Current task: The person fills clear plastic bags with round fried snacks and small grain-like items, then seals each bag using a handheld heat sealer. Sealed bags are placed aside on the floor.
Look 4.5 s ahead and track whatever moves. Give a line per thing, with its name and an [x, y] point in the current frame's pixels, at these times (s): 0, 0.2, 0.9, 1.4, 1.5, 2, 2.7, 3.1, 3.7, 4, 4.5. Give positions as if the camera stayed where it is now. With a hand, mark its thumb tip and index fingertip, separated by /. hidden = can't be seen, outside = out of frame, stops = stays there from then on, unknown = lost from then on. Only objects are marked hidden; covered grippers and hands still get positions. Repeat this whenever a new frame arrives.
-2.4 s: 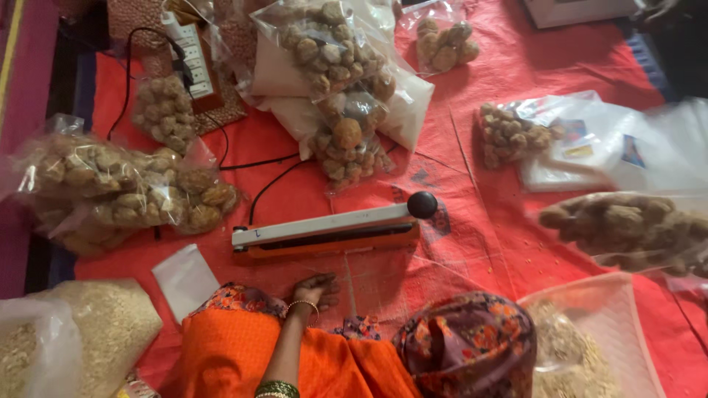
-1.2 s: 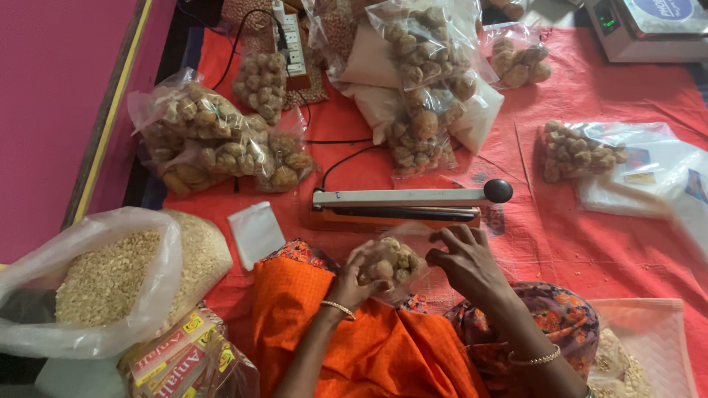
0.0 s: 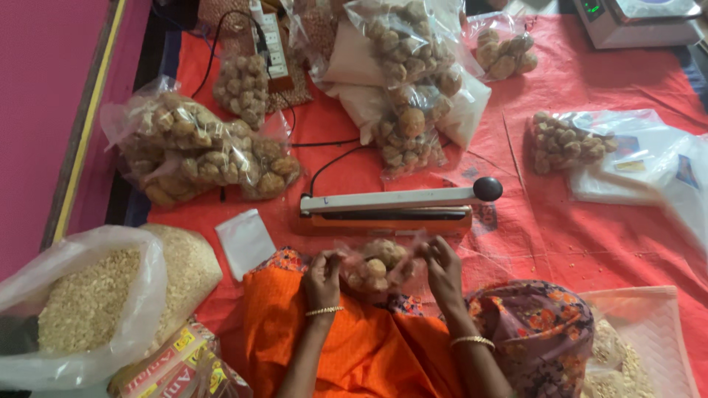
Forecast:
clear bag of round snacks: [376, 265] [394, 275] [393, 261] [390, 258] [391, 258] [388, 263] [393, 270] [390, 262] [396, 254] [390, 251] [394, 255]
left hand: [339, 254]/[341, 256] [346, 249]/[347, 257] [353, 221]/[350, 231] [349, 218]/[350, 229] [349, 218]/[350, 229] [346, 223]/[349, 226] [347, 235]/[351, 235] [353, 235]/[340, 231] [402, 250]/[395, 224] [401, 252]/[393, 227] [396, 254]/[371, 217]
right hand: [424, 249]/[421, 253] [444, 249]/[440, 257] [436, 230]/[436, 240] [438, 221]/[436, 229] [439, 219]/[438, 227] [462, 196]/[465, 191] [466, 205]/[465, 197] [459, 200]/[457, 195] [490, 181]/[484, 174] [400, 213]/[404, 204] [464, 206]/[468, 201]

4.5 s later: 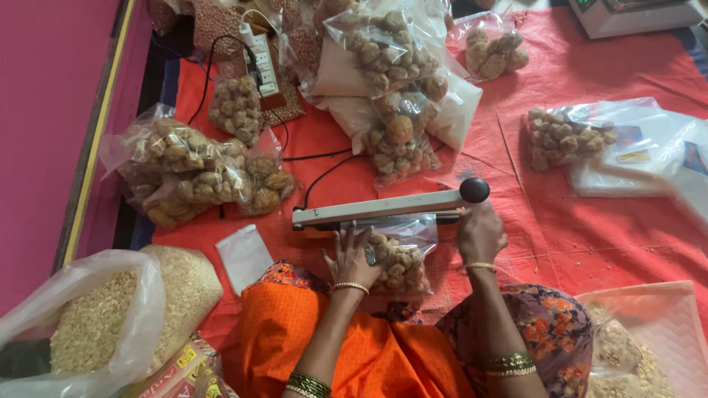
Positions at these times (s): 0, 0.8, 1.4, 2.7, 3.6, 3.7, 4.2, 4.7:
clear bag of round snacks: [395, 262] [394, 266] [389, 265] [385, 270] [620, 238] [602, 222] [509, 79] [497, 78]
left hand: [396, 261]/[369, 225] [398, 266]/[354, 239] [352, 231]/[344, 236] [380, 294]/[358, 259] [384, 312]/[368, 282] [383, 315]/[367, 283] [387, 332]/[371, 296] [379, 339]/[364, 301]
right hand: [462, 209]/[467, 203] [458, 210]/[460, 196] [479, 222]/[496, 207] [416, 255]/[410, 244] [665, 232]/[668, 238] [647, 211]/[650, 220] [526, 87]/[524, 80] [622, 142]/[657, 134]

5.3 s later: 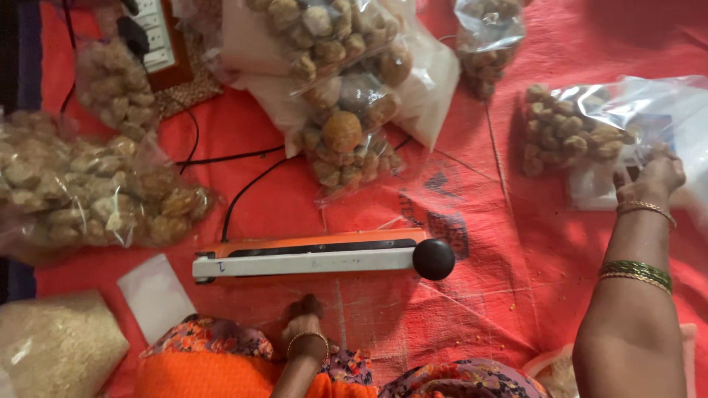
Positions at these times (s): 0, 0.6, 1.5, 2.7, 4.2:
clear bag of round snacks: [573, 130] [590, 142] [326, 360] [336, 315] [334, 323]
left hand: [334, 353]/[313, 330] [349, 324]/[328, 291] [343, 365]/[323, 322] [296, 287]/[294, 287] [301, 290]/[300, 292]
right hand: [668, 132]/[659, 132] [682, 119]/[681, 122] [421, 282]/[407, 299] [421, 258]/[410, 255] [392, 329]/[364, 298]

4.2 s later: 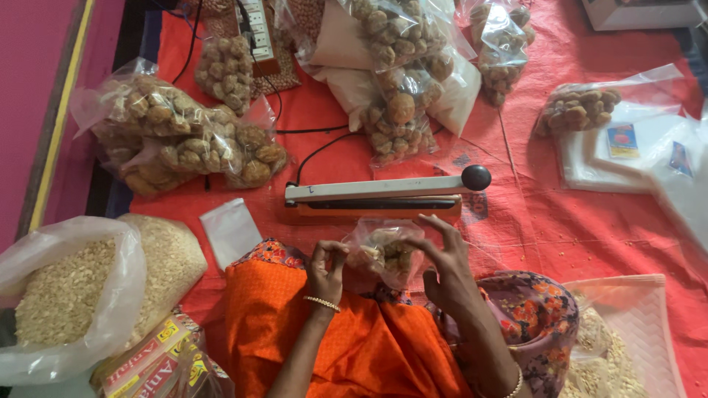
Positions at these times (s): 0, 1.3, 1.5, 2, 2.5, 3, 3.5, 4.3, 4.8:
clear bag of round snacks: [387, 253] [390, 251] [388, 252] [382, 256] [386, 258] [385, 253] [385, 238] [377, 250] [383, 250]
left hand: [346, 249]/[344, 250] [345, 249]/[339, 249] [346, 250]/[341, 251] [347, 252]/[342, 252] [354, 256]/[352, 254] [342, 237]/[341, 241] [344, 216]/[338, 224] [334, 211]/[332, 217] [345, 206]/[341, 215]
right hand: [428, 271]/[408, 242] [426, 255]/[426, 250] [418, 263]/[424, 231] [415, 258]/[411, 253] [425, 248]/[427, 248] [431, 237]/[430, 240] [422, 209]/[425, 216] [415, 212]/[419, 221] [426, 220]/[427, 231]

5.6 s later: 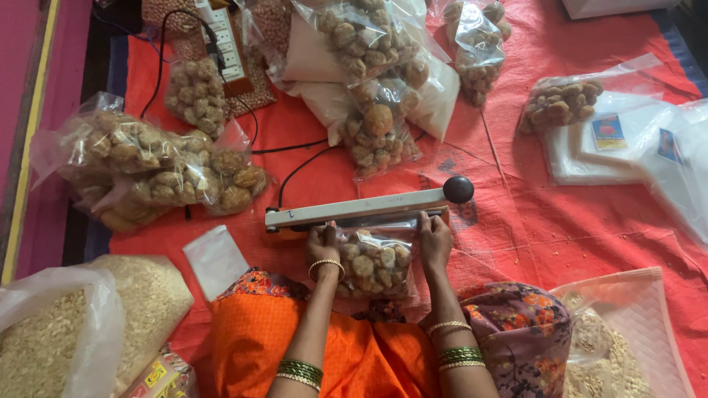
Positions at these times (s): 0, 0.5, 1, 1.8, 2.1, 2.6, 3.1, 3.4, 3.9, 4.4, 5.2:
clear bag of round snacks: [375, 264] [378, 264] [377, 262] [383, 261] [377, 259] [379, 250] [378, 256] [379, 260] [377, 256] [378, 261] [372, 252]
left hand: [331, 219]/[330, 232] [339, 220]/[333, 234] [341, 229]/[331, 228] [340, 236]/[337, 233] [339, 233]/[328, 229] [372, 241]/[361, 220] [371, 246]/[362, 227] [376, 244]/[351, 213] [361, 247]/[324, 218] [360, 248]/[330, 240] [378, 275]/[340, 236]
right hand: [424, 212]/[420, 228] [435, 208]/[435, 220] [435, 194]/[440, 186] [443, 195]/[441, 189] [436, 194]/[435, 190] [444, 181]/[437, 165] [398, 209]/[404, 205] [384, 236]/[380, 212] [453, 186]/[462, 165] [433, 193]/[441, 182] [402, 219]/[411, 247]

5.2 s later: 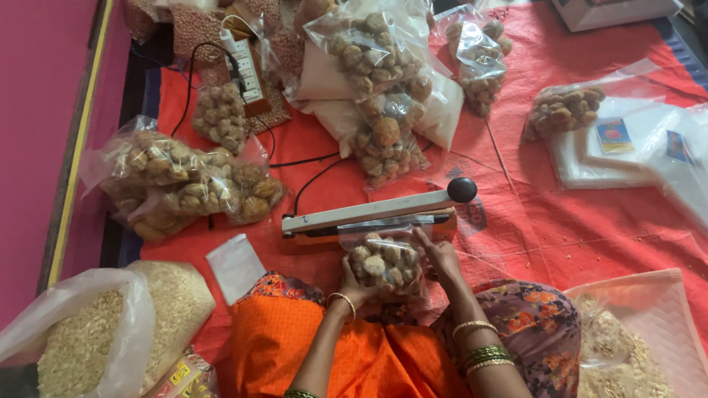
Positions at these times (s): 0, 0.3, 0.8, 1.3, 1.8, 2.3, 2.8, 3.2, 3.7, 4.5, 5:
clear bag of round snacks: [385, 263] [382, 262] [366, 254] [482, 123] [473, 70] stops
pink plastic tray: [633, 337] [633, 337] [633, 337] [633, 337] [633, 337] [633, 337] [634, 390] [616, 347] [580, 273] stops
small clear bag of grains: hidden hidden hidden hidden hidden hidden [625, 321] [625, 321] [625, 321] [625, 321] [531, 235]
left hand: [391, 284]/[353, 248] [390, 298]/[343, 256] [390, 297]/[357, 256] [383, 321]/[374, 276] [381, 339]/[373, 292] [370, 323]/[359, 273] [363, 313]/[353, 279] [362, 308]/[356, 282] [363, 311]/[358, 285] [367, 309]/[362, 285] [373, 302]/[367, 284]
right hand: [413, 229]/[423, 256] [403, 237]/[409, 259] [393, 251]/[396, 267] [522, 71]/[522, 103] [440, 92]/[435, 90] [633, 280]/[642, 278] outside outside [589, 313]/[623, 313] [511, 207]/[526, 185] [527, 206]/[531, 205]

